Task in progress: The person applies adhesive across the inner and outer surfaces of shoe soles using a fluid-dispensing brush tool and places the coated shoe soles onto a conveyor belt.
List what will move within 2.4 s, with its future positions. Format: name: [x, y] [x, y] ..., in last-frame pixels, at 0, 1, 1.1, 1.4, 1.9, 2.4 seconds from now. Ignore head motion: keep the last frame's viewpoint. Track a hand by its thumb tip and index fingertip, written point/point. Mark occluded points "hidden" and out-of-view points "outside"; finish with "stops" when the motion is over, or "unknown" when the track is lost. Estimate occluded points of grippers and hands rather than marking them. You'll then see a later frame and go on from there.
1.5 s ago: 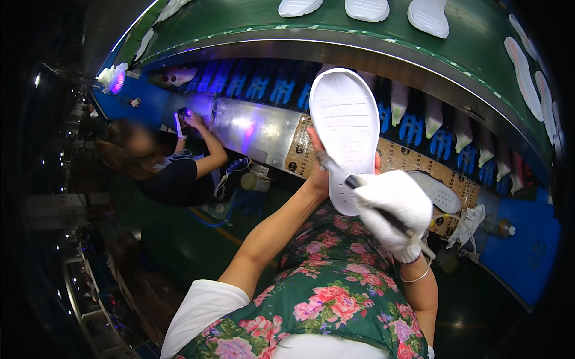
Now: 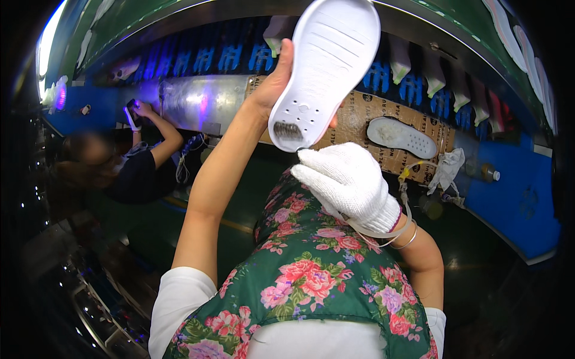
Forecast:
white shoe sole: [323, 74] [338, 115] [341, 109] [335, 100] [342, 115] [325, 109]
adhesive dispensing brush: [310, 160] [322, 163] [332, 161] [385, 124] [372, 135] [369, 138]
left hand: [271, 40]/[347, 61] [365, 89]/[349, 98] [365, 77]/[349, 96] [308, 65]/[361, 83] [318, 99]/[344, 89] [274, 108]/[345, 93]
right hand: [313, 179]/[302, 169] [325, 177]/[318, 166] [334, 173]/[332, 159] [388, 128]/[387, 116] [375, 142]/[377, 131] [364, 150]/[371, 138]

